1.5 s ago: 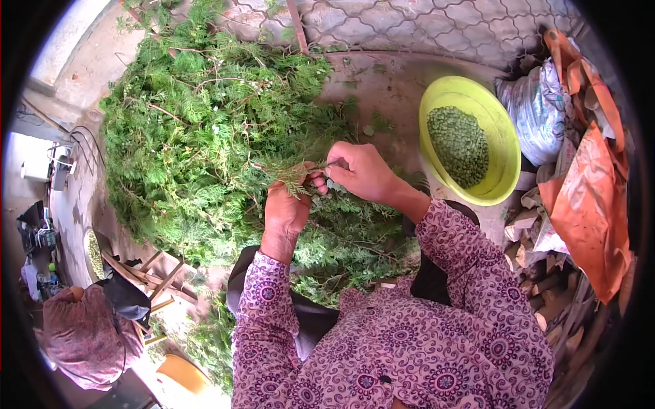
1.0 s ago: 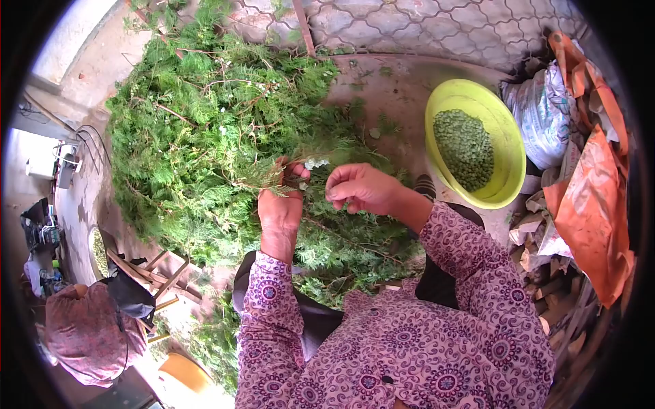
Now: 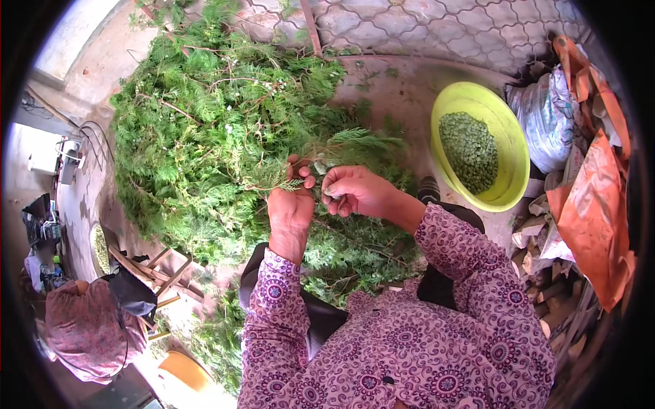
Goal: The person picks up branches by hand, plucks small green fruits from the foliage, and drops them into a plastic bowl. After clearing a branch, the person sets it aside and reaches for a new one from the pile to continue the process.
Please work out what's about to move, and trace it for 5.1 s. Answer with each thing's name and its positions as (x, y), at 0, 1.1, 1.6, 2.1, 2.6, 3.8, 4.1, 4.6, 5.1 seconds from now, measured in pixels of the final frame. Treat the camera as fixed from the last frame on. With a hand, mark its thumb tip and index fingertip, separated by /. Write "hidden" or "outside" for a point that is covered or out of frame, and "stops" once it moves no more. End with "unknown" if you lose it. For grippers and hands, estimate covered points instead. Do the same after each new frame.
green cypress branch: (312, 164) (305, 165) (323, 172) (317, 170) (321, 138) (309, 171) (308, 175) (318, 186) (322, 197)
left hand: (285, 164)/(292, 157) (284, 162)/(293, 158) (304, 161)/(314, 158) (303, 161)/(310, 155) (318, 168)/(321, 172) (310, 168)/(310, 176) (313, 174)/(309, 181) (318, 183)/(320, 181) (328, 196)/(328, 191)
right hand: (331, 189)/(327, 190) (368, 156)/(366, 157) (442, 114)/(445, 100) (350, 188)/(344, 186) (356, 163)/(360, 159) (346, 190)/(342, 186) (342, 186)/(337, 187) (333, 189)/(334, 183) (335, 191)/(338, 197)

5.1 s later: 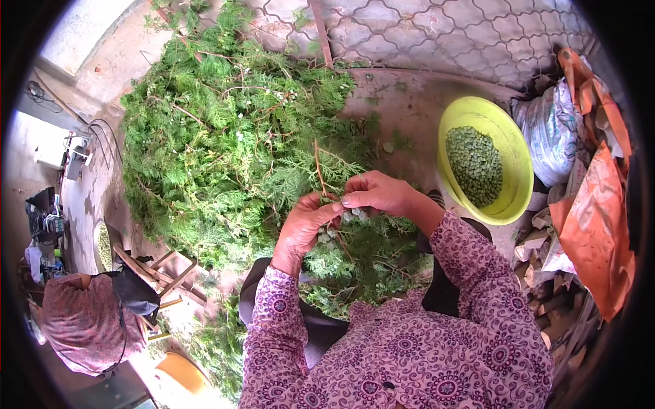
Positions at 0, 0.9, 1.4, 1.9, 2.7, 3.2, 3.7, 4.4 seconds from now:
green cypress branch: (333, 207) (327, 205) (328, 207) (338, 209) (339, 202) (351, 198) (354, 189) (337, 184)
left hand: (338, 206)/(338, 201) (322, 189)/(323, 190) (328, 192)/(329, 193) (343, 198)/(346, 199) (344, 188)/(349, 194) (344, 185)/(352, 192) (339, 173)/(349, 178) (340, 183)/(344, 188)
right hand: (345, 202)/(347, 207) (368, 188)/(367, 189) (346, 203)/(350, 196) (353, 196)/(355, 195) (358, 202)/(360, 190) (420, 146)/(417, 141) (430, 150)/(432, 136) (363, 194)/(364, 190)

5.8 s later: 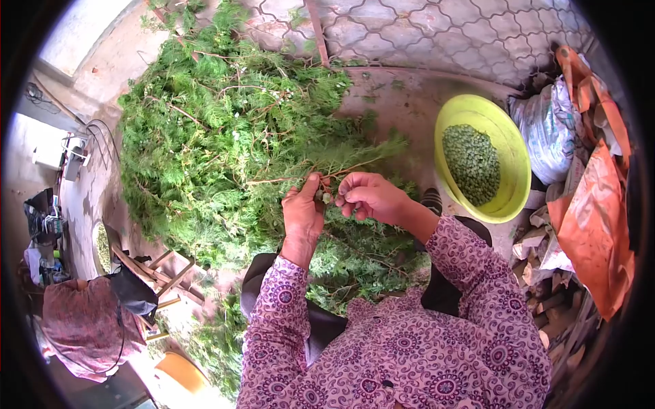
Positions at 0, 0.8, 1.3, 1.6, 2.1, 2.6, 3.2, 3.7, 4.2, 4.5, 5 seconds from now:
green cypress branch: (327, 174) (329, 175) (342, 186) (354, 227) (230, 275) hidden hidden hidden hidden hidden hidden
green cypress branch: hidden hidden hidden hidden hidden hidden (339, 183) (339, 183) (346, 173) (362, 169) (340, 150)
left hand: (315, 176)/(317, 175) (331, 181)/(333, 175) (346, 197)/(348, 189) (345, 236)/(348, 233) (205, 299)/(212, 295) (212, 377)/(217, 375) (258, 227)/(249, 215) (280, 221)/(273, 207) (286, 225)/(279, 212) (307, 216)/(301, 201) (343, 199)/(339, 187)
right hand: (345, 192)/(345, 195) (341, 189)/(338, 192) (356, 198)/(353, 200) (364, 246)/(364, 251) (482, 173)/(479, 164) (460, 175)/(460, 171) (395, 231)/(399, 230) (336, 215)/(341, 203) (361, 203)/(369, 204) (386, 198)/(387, 203) (376, 178)/(369, 184)

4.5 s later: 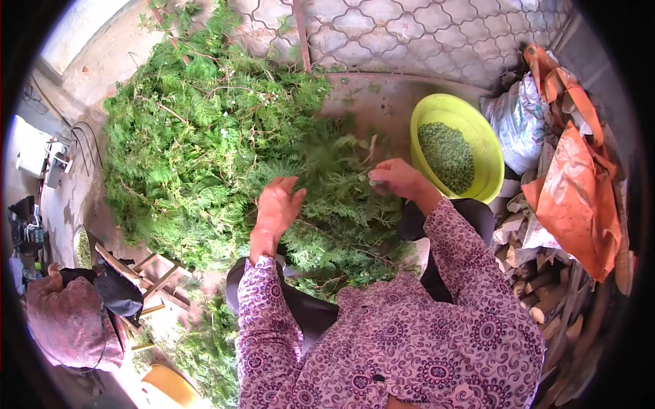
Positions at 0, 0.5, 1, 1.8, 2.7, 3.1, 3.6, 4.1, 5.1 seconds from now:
green cypress branch: (343, 166) (323, 147) (313, 173) (301, 190) (301, 192) (301, 205) (306, 192) (299, 198) (325, 201)
left hand: (301, 193)/(294, 180) (336, 168)/(331, 161) (330, 173)/(328, 163) (336, 181)/(338, 181) (328, 175)/(326, 176) (334, 183)/(331, 181) (326, 171)/(323, 173) (315, 170)/(312, 171) (306, 161)/(299, 148)
right hand: (372, 175)/(373, 180) (366, 145)/(360, 151) (343, 153)/(338, 156) (342, 167)/(339, 166) (337, 172)/(337, 173) (343, 170)/(341, 175) (340, 173)/(334, 168) (389, 124)/(386, 120) (354, 183)/(346, 173)

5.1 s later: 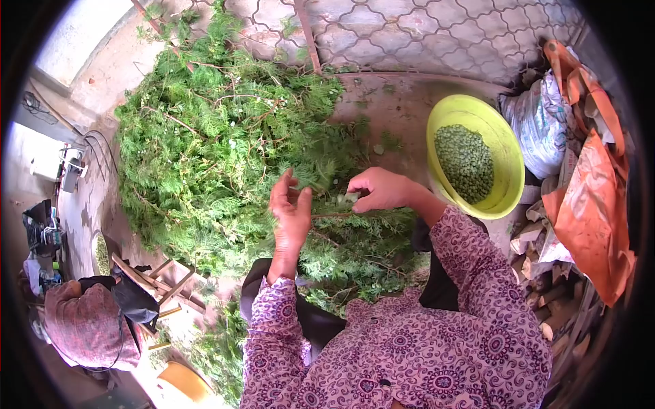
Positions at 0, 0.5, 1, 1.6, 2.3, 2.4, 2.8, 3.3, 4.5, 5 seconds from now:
green cypress branch: (338, 210) (324, 196) (323, 208) (346, 223) (355, 234) (354, 237) (346, 231) (352, 237) (355, 217) (319, 161)
left hand: (307, 189)/(299, 174) (333, 204)/(330, 188) (333, 203)/(335, 201) (333, 221)/(334, 209) (337, 230)/(340, 220) (338, 228)/(339, 221) (340, 227)/(337, 228) (339, 234)/(342, 231) (302, 182)/(312, 205) (260, 175)/(272, 181)
right hand: (358, 211)/(352, 198) (347, 200)/(344, 193) (346, 202)/(341, 197) (353, 209)/(347, 213) (359, 228)/(351, 226) (359, 227)/(352, 229) (343, 224)/(344, 222) (352, 209)/(347, 209) (407, 166)/(400, 164) (471, 132)/(474, 124)

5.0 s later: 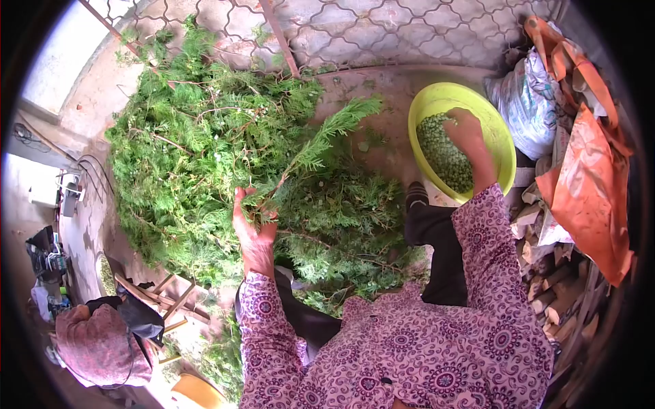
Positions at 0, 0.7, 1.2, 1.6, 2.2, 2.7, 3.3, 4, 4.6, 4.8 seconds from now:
green cypress branch: (292, 169) (286, 233) hidden hidden hidden hidden hidden hidden hidden hidden
left hand: (237, 188)/(248, 193) (225, 240)/(240, 246) (170, 382)/(168, 382) outside (205, 274)/(200, 269) (291, 223)/(284, 217) (302, 225)/(295, 218) (289, 234)/(282, 224) (294, 231)/(284, 229) (297, 230)/(289, 225)
right hand: (449, 120)/(453, 112) (437, 140)/(440, 129) (425, 153)/(428, 145) (417, 159)/(419, 152) (405, 196)/(406, 193) (378, 232)/(381, 230) (376, 229)/(383, 225) (330, 210)/(336, 210) (364, 246)/(372, 243) (368, 233)/(376, 229)

